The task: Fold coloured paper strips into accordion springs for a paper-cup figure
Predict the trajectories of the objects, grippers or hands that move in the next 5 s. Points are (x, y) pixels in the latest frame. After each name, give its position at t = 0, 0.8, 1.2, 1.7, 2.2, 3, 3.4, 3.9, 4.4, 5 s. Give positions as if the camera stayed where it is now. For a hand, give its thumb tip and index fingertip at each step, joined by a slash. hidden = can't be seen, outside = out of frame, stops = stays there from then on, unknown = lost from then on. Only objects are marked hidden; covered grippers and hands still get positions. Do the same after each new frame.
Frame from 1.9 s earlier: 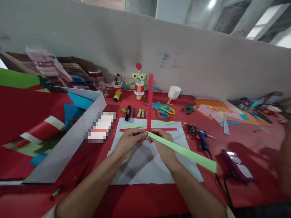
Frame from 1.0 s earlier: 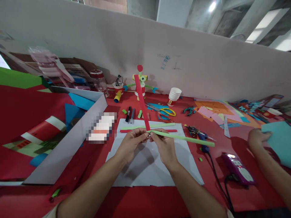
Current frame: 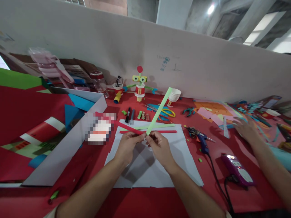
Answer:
left hand: (147, 135)/(146, 135) (149, 134)/(149, 147) (149, 134)/(146, 146) (148, 134)/(147, 144) (148, 133)/(147, 143) (149, 135)/(149, 138) (149, 134)/(148, 141) (148, 132)/(148, 137) stops
right hand: (147, 136)/(146, 138) (150, 133)/(150, 140) (152, 134)/(154, 142) (152, 133)/(153, 142) (151, 134)/(150, 135) (151, 134)/(153, 136) (149, 136)/(151, 136) (149, 136)/(148, 135) (149, 136)/(149, 140) (149, 136)/(150, 140)

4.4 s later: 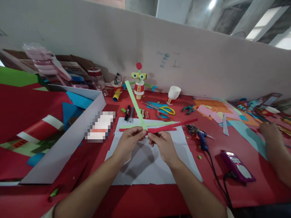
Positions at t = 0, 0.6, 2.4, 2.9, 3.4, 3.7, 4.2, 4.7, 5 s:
left hand: (147, 131)/(147, 134) (149, 134)/(148, 135) (147, 134)/(145, 133) (146, 131)/(145, 132) (147, 133)/(145, 131) (146, 133)/(146, 128) (147, 133)/(144, 132) (146, 131)/(142, 129) (147, 131)/(147, 129)
right hand: (149, 133)/(149, 138) (149, 134)/(150, 137) (159, 160)/(148, 155) (144, 132)/(144, 134) (148, 132)/(145, 134) (150, 131)/(148, 132) (147, 135)/(142, 133) (148, 132)/(144, 131) (150, 130)/(147, 130)

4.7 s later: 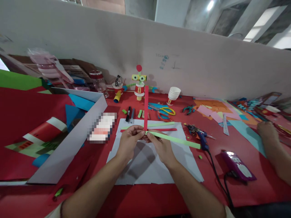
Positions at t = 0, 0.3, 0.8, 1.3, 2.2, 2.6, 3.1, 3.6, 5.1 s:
left hand: (147, 131)/(143, 129) (148, 132)/(148, 129) (149, 134)/(148, 132) (148, 133)/(146, 132) (148, 131)/(146, 140) (147, 131)/(146, 134) (147, 132)/(148, 135) (151, 133)/(152, 132) (146, 133)/(149, 136)
right hand: (149, 133)/(145, 131) (150, 131)/(148, 131) (151, 129)/(150, 135) (152, 128)/(152, 135) (149, 133)/(148, 133) (148, 133)/(146, 131) (150, 132)/(151, 133) (150, 133)/(151, 135) (149, 133)/(148, 134)

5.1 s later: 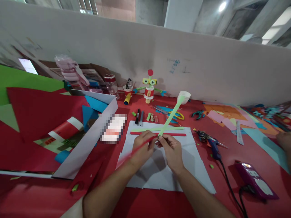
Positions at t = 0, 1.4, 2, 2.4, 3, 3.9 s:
left hand: (157, 138)/(159, 141) (157, 138)/(154, 138) (156, 135)/(153, 135) (156, 135)/(154, 134) (158, 137)/(157, 139) (156, 137)/(154, 142)

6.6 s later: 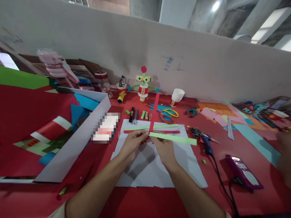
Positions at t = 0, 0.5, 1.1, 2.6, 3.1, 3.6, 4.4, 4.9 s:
left hand: (151, 132)/(151, 137) (151, 131)/(150, 136) (151, 131)/(150, 135) (149, 131)/(145, 134) (149, 133)/(147, 133) (149, 134)/(147, 135) (150, 134)/(147, 132) (149, 132)/(146, 127)

